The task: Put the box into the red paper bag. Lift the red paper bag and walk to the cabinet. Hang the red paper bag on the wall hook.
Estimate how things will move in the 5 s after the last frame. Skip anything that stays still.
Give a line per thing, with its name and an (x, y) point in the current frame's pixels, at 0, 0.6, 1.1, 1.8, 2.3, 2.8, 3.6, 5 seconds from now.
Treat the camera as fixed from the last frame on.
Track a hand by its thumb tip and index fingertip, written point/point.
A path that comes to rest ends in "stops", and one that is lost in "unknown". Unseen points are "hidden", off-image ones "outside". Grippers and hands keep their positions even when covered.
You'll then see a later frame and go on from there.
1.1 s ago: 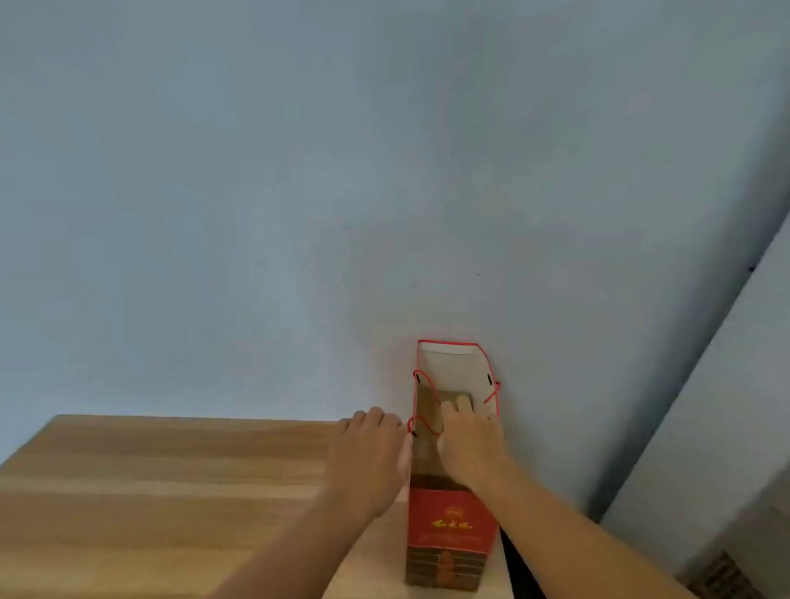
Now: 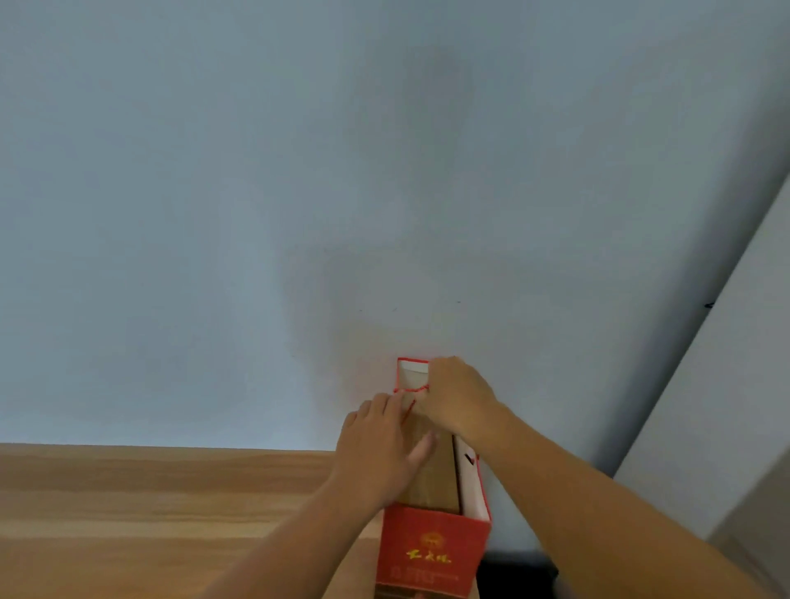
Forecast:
red paper gift bag: (434, 513) (430, 518) (357, 537) outside hidden hidden hidden outside
brown cardboard box: (432, 475) (427, 483) (359, 478) outside hidden hidden hidden hidden
left hand: (438, 428)/(412, 391) (436, 406)/(424, 401) (352, 396)/(346, 397) outside unknown
right hand: (423, 385)/(429, 380) (414, 384)/(426, 382) (383, 395)/(386, 398) outside unknown

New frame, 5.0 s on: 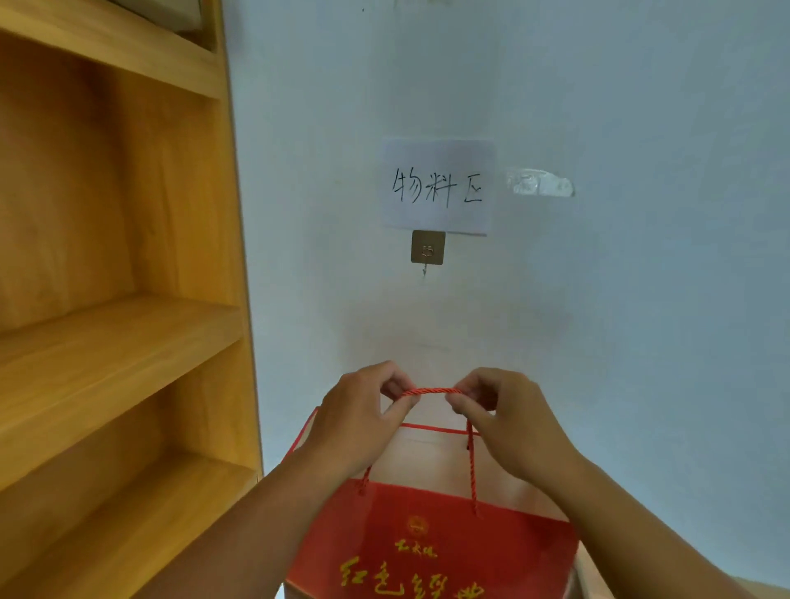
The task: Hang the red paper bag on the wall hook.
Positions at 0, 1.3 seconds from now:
red paper gift bag: (430, 537) (408, 352)
left hand: (417, 391)/(414, 391) (418, 264)/(416, 261)
right hand: (449, 393)/(452, 401) (436, 262)/(437, 264)

